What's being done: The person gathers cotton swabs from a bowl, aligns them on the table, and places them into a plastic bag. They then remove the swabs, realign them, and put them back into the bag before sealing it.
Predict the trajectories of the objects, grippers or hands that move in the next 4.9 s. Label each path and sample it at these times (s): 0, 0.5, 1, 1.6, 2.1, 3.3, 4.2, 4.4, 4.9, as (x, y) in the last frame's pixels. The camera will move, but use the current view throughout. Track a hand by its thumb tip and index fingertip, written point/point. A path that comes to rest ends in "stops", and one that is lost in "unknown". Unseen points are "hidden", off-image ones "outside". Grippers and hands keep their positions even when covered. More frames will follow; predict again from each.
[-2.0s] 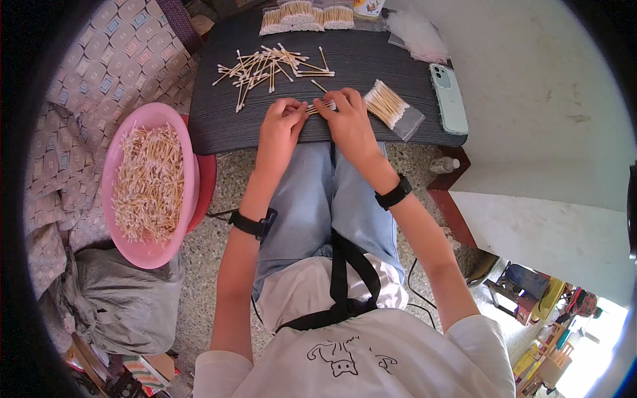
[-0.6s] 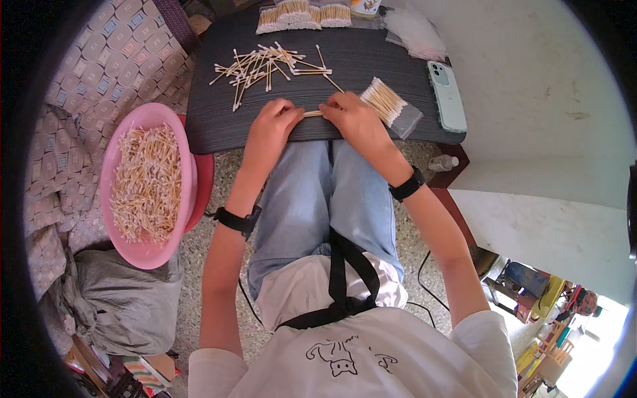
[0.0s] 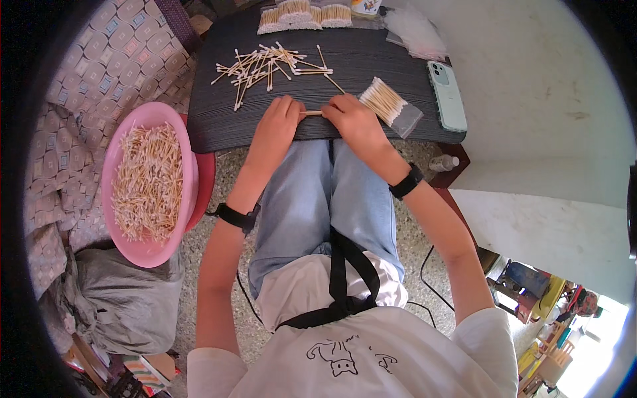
small bunch of cotton swabs: (312, 113) (318, 122) (343, 141) (357, 157) (369, 160) (395, 142) (397, 138) (396, 133) (396, 126)
clear plastic bag of cotton swabs: (390, 106) (390, 106) (390, 106) (390, 106) (390, 106) (376, 104) (379, 106) stops
left hand: (301, 119)/(298, 111) (307, 125)/(304, 121) (324, 140)/(332, 132) (340, 151)/(348, 150) (360, 155)/(365, 151) (380, 130)/(377, 125) (388, 131)/(386, 124) (389, 130)/(389, 118) (388, 132)/(385, 128)
right hand: (332, 119)/(328, 113) (340, 128)/(333, 119) (358, 137)/(345, 134) (383, 145)/(350, 151) (381, 168)/(380, 160) (406, 154)/(400, 155) (404, 149)/(393, 153) (404, 145)/(392, 148) (403, 134)/(391, 136)

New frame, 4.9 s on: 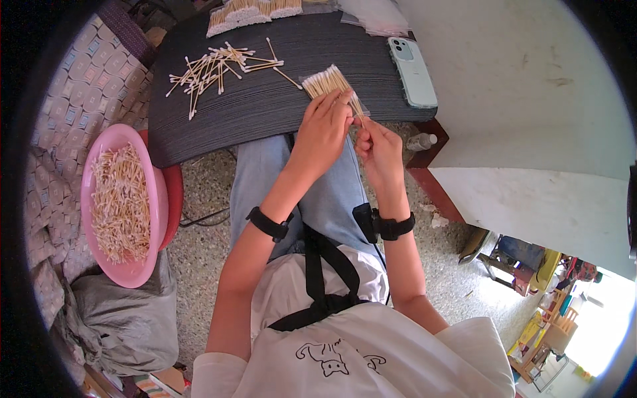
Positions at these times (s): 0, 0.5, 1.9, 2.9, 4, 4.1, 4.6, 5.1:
left hand: (348, 117)/(345, 113) (346, 115)/(346, 107) (347, 118)/(349, 97) (348, 119)/(347, 109) (349, 117)/(349, 99) (349, 117)/(348, 101) (350, 118)/(348, 108) (350, 118)/(353, 92)
right hand: (366, 117)/(353, 121) (364, 114)/(352, 121) (354, 108)/(360, 103) (351, 109)/(358, 106) (357, 121)/(362, 116) (357, 120)/(362, 116) (367, 137)/(372, 137) (360, 122)/(367, 120)

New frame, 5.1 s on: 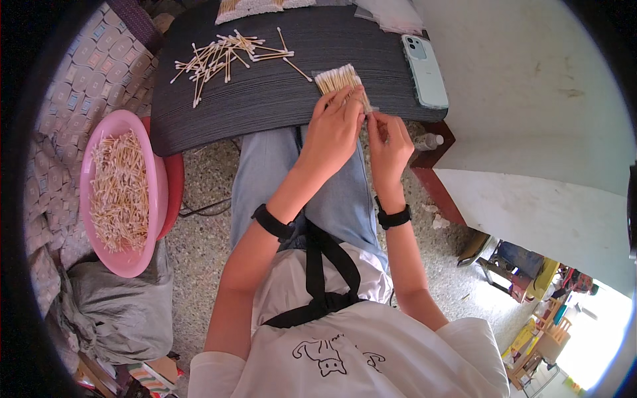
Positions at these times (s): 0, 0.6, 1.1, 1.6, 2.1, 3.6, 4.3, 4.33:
clear plastic bag of cotton swabs: (342, 92) (341, 90) (340, 88) (340, 88) (373, 99) (314, 94) (318, 117) (319, 116)
left hand: (360, 114)/(363, 88) (358, 113)/(360, 99) (357, 112)/(361, 88) (356, 119)/(361, 89) (353, 117)/(346, 90) (300, 85)/(307, 81) (302, 82)/(305, 98) (303, 82)/(305, 99)
right hand: (369, 119)/(376, 117) (368, 108)/(371, 99) (367, 104)/(371, 99) (368, 99)/(370, 95) (401, 96)/(399, 89) (313, 85)/(308, 82) (329, 85)/(327, 90) (330, 85)/(328, 90)

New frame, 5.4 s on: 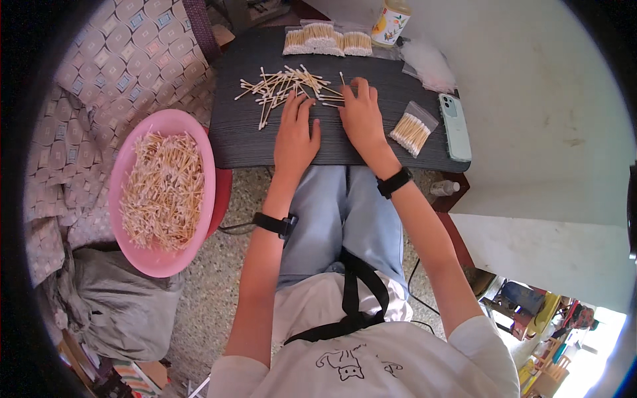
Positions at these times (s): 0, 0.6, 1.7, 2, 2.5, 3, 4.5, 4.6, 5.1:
small bunch of cotton swabs: (335, 99) (340, 119) (349, 125) stops
left hand: (316, 120)/(312, 99) (320, 118)/(314, 96) (332, 112)/(340, 98) (326, 110)/(332, 94) (306, 111)/(293, 94) (291, 107)/(283, 110) (336, 128)/(339, 114) (337, 134)/(338, 119) (339, 137)/(335, 113)
right hand: (346, 107)/(341, 96) (354, 122)/(349, 113) (360, 123)/(354, 101) (355, 123)/(350, 98) (347, 130)/(349, 107) (351, 131)/(351, 112) stops

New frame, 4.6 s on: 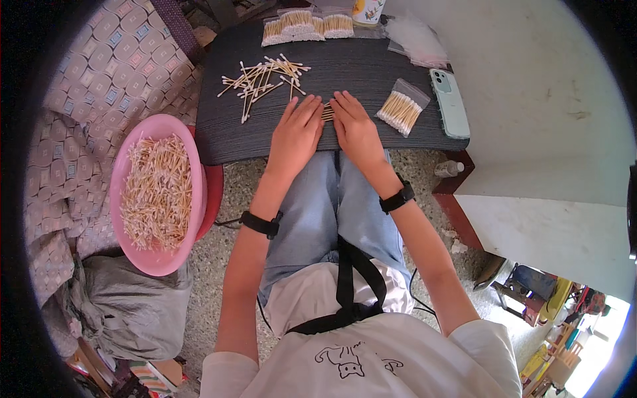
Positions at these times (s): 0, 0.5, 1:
left hand: (320, 121)/(320, 105) (324, 123)/(317, 100) (324, 119)/(314, 91)
right hand: (335, 117)/(333, 100) (331, 117)/(329, 98) (326, 108)/(327, 88)

